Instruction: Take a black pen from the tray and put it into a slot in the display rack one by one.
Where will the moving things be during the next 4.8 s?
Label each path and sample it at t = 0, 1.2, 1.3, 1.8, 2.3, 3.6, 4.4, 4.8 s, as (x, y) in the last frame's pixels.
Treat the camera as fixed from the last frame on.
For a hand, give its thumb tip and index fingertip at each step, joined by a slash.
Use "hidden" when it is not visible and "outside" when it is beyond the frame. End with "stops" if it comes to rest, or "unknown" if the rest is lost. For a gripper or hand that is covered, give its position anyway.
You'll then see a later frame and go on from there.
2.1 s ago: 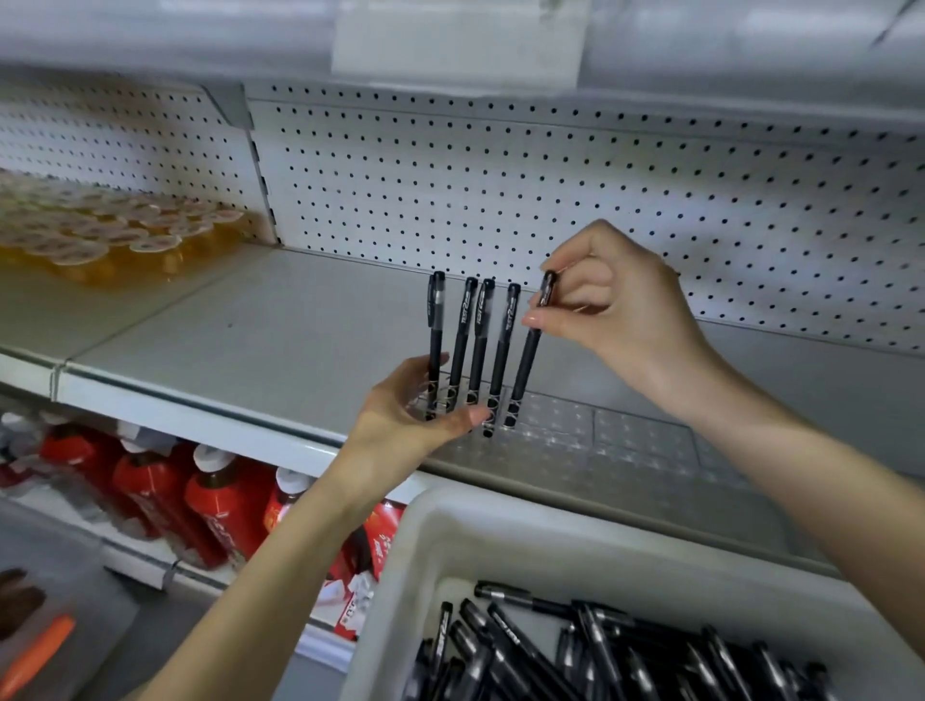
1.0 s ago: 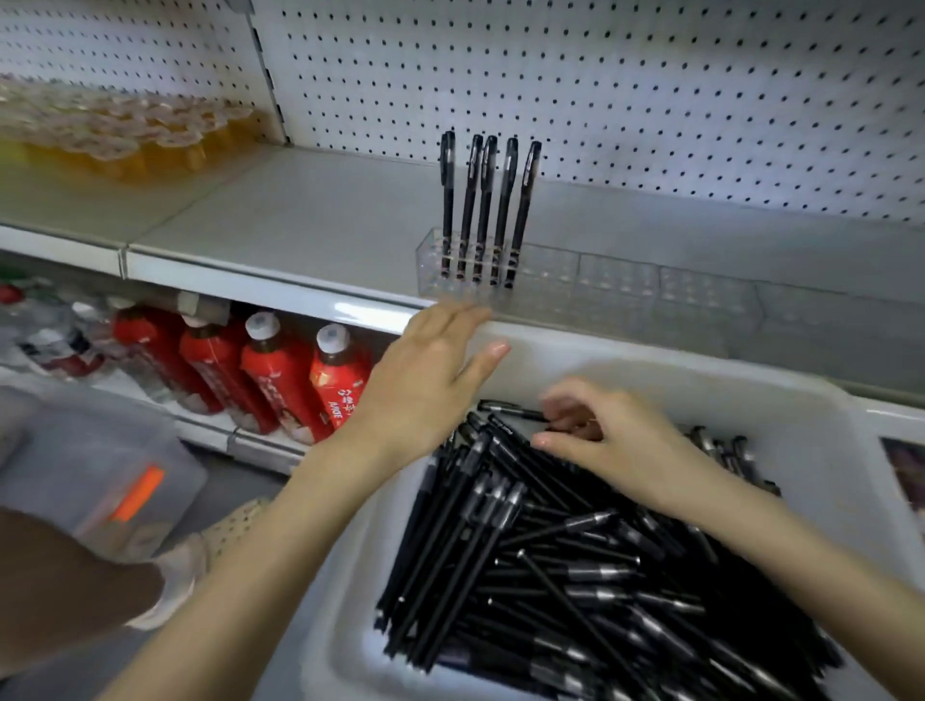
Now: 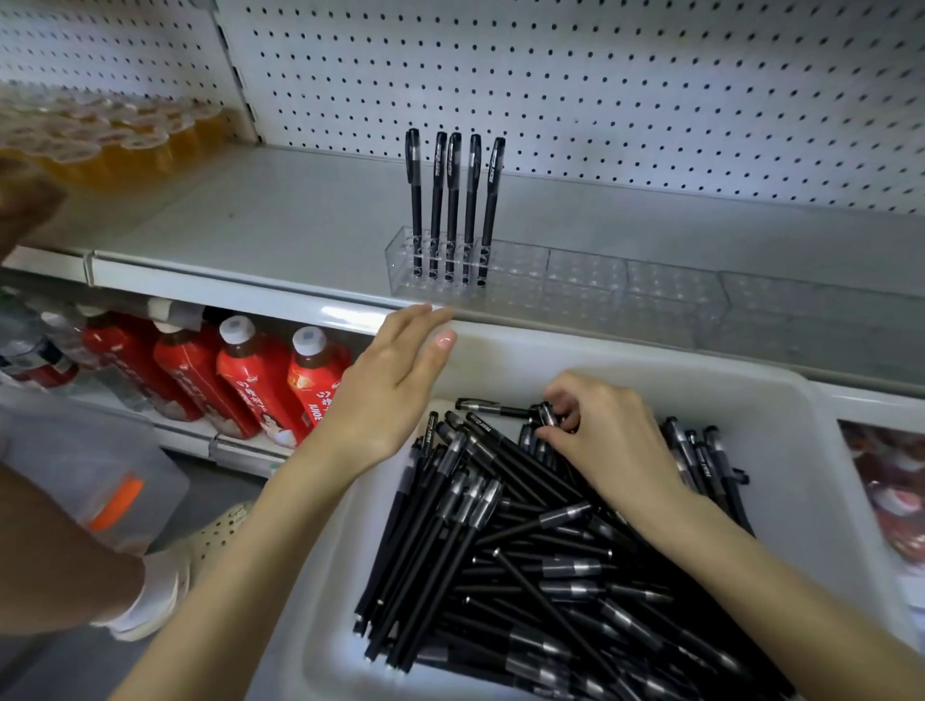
black pen: (556, 431) (574, 331) (593, 239) (545, 164) (512, 218) stops
left hand: (446, 332)/(455, 305) (469, 331)/(456, 292) (481, 314)/(461, 273) (502, 276)/(483, 233) (502, 282)/(483, 252) (490, 367)/(473, 307) (495, 376)/(473, 309) (494, 375)/(471, 311)
right hand: (535, 429)/(540, 397) (586, 261)/(594, 227) (618, 161)/(639, 113) (563, 104)/(579, 68) (513, 162)/(522, 113) (636, 457)/(617, 435) (631, 514)/(595, 483) (644, 546)/(605, 497)

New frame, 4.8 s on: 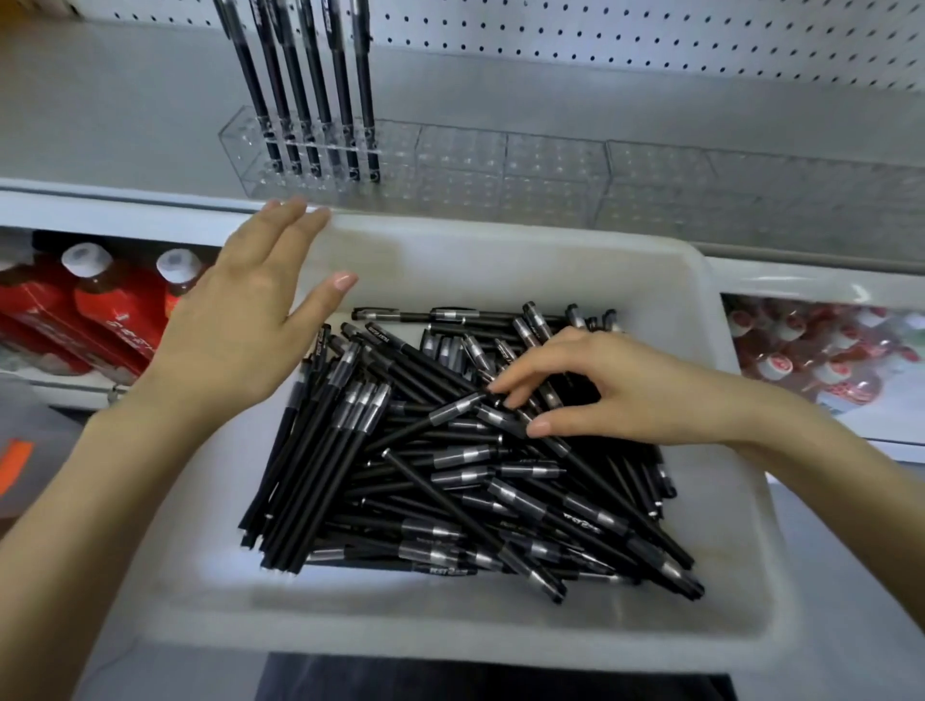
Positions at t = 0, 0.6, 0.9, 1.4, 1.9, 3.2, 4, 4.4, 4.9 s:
black pen: hidden (617, 472) (619, 467) (563, 355) outside (386, 78) stops
black pen: hidden hidden hidden hidden hidden hidden (342, 487) (326, 483) (306, 478)
left hand: (346, 268)/(323, 199) (345, 270)/(322, 203) (344, 272)/(320, 201) (356, 272)/(324, 203) (406, 179)/(381, 126) (381, 181)/(357, 101) (275, 335)/(302, 325) (274, 336)/(298, 330) (266, 333)/(290, 338)
right hand: (517, 429)/(479, 388) (550, 439)/(529, 390) (565, 427)/(552, 410) (541, 326)/(511, 274) outside (401, 69)/outside (363, 408)/(355, 374) (346, 422)/(330, 402) (304, 433)/(292, 404)

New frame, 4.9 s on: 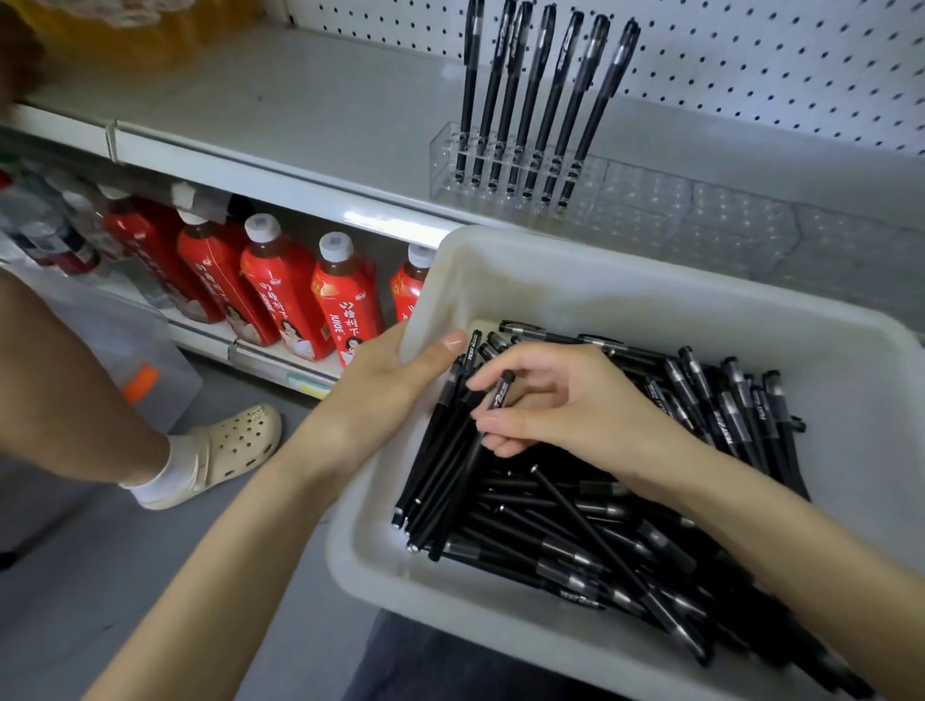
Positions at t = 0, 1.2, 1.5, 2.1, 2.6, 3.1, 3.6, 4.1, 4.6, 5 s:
black pen: (471, 464) (670, 33) (641, 81) (619, 115) stops
left hand: (459, 325)/(472, 333) (491, 132)/(452, 115) (488, 135)/(452, 113) (488, 135)/(453, 115) (489, 137)/(454, 116) (480, 210)/(447, 178) (469, 310)/(486, 305) (462, 307)/(479, 302) (467, 306)/(479, 301) (466, 290)/(479, 291)
right hand: (478, 423)/(469, 394) outside (649, 56)/(690, 7) (613, 89)/(640, 36) (609, 113)/(633, 46) (575, 273)/(590, 209) (494, 373)/(493, 331) (480, 417)/(471, 364) (493, 393)/(494, 375) (485, 391)/(482, 369)

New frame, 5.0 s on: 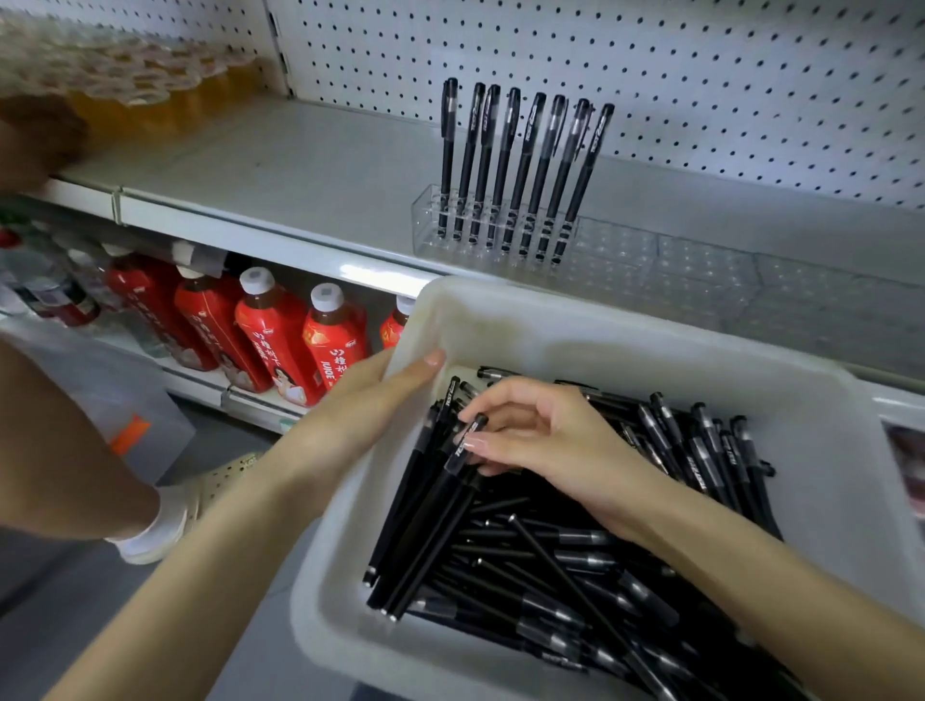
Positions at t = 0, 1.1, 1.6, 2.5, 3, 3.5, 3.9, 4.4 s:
black pen: (428, 506) (624, 164) (606, 183) stops
black pen: hidden hidden hidden hidden hidden (408, 509) (429, 473) (713, 129)
left hand: (443, 344)/(457, 344) (473, 204)/(429, 188) (476, 206)/(431, 188) (405, 381)/(430, 380) (399, 385)/(426, 390) (386, 364)/(397, 366) (389, 356)/(399, 358) (584, 240)/(533, 160)
right hand: (463, 442)/(459, 421) (643, 109)/(670, 65) (602, 151)/(615, 90) (471, 392)/(457, 359) (425, 422)/(425, 382) (426, 444)/(427, 417) (445, 420)/(448, 377) (753, 71)/(818, 21)

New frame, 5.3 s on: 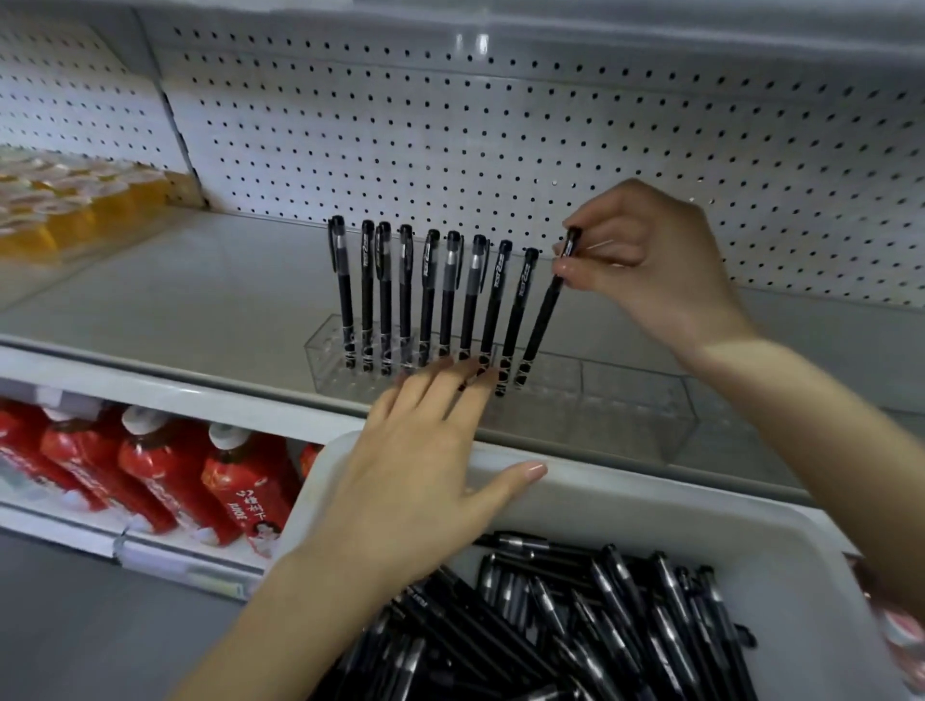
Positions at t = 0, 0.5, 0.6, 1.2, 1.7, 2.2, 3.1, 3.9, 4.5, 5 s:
black pen: (548, 306) (535, 324) stops
black pen: hidden hidden hidden hidden hidden (433, 645) (434, 595) (614, 274) (560, 329) (558, 327)
left hand: (550, 453)/(505, 359) (544, 455)/(504, 354) (544, 453)/(503, 352) (437, 449)/(429, 350) (249, 684)/(290, 618) (241, 685)/(286, 640) (270, 618)/(298, 563) (544, 441)/(511, 395) (567, 447)/(521, 389) (547, 436)/(521, 350)
right hand: (551, 265)/(571, 225) (528, 291)/(543, 230) (528, 293)/(543, 231) (563, 337)/(575, 272) (357, 620)/(357, 561) (351, 643)/(356, 589) (373, 546)/(359, 518) (639, 221)/(681, 189) (556, 293)/(572, 240) (574, 328)/(590, 269)

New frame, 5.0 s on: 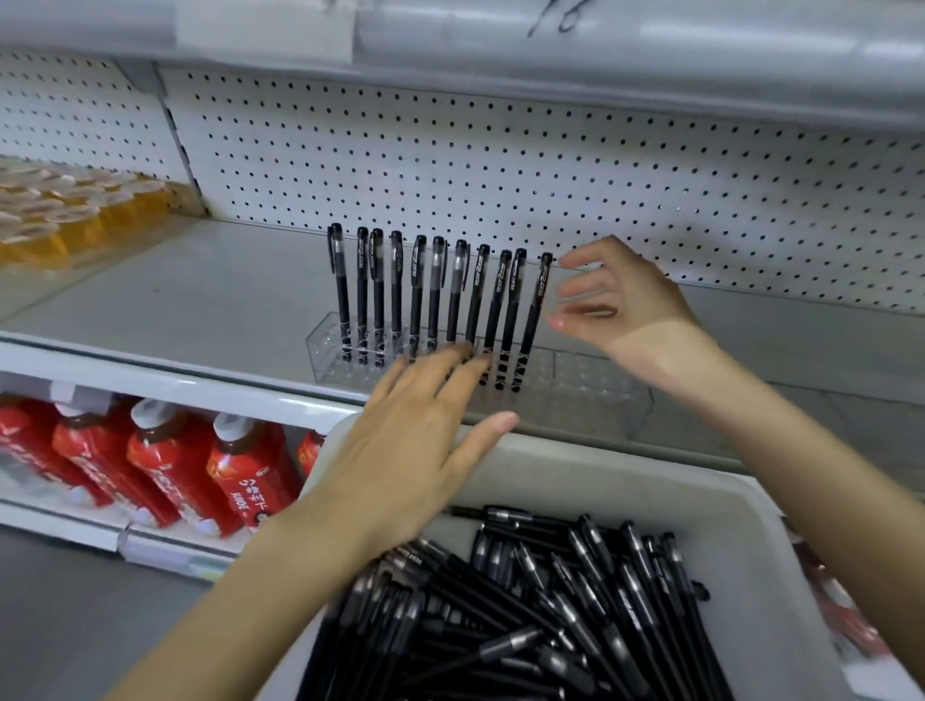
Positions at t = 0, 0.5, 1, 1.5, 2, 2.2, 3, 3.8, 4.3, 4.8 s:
black pen: hidden hidden hidden (447, 604) (473, 563) (515, 532) (608, 326) (556, 324) stops
left hand: (515, 406)/(497, 339) outside/(289, 531) outside/(249, 567) outside/(247, 564) (307, 561)/(305, 457) (420, 489)/(422, 403) (569, 393)/(558, 368) (544, 424)/(514, 388) (553, 429)/(529, 366) (556, 429)/(533, 359)
right hand: (544, 321)/(557, 269) (413, 578)/(422, 534) (386, 595)/(397, 551) (379, 590)/(389, 568) (442, 493)/(420, 473) (501, 458)/(490, 430) (620, 280)/(638, 215) (551, 289)/(571, 242) (567, 298)/(588, 252) (613, 408)/(605, 357)

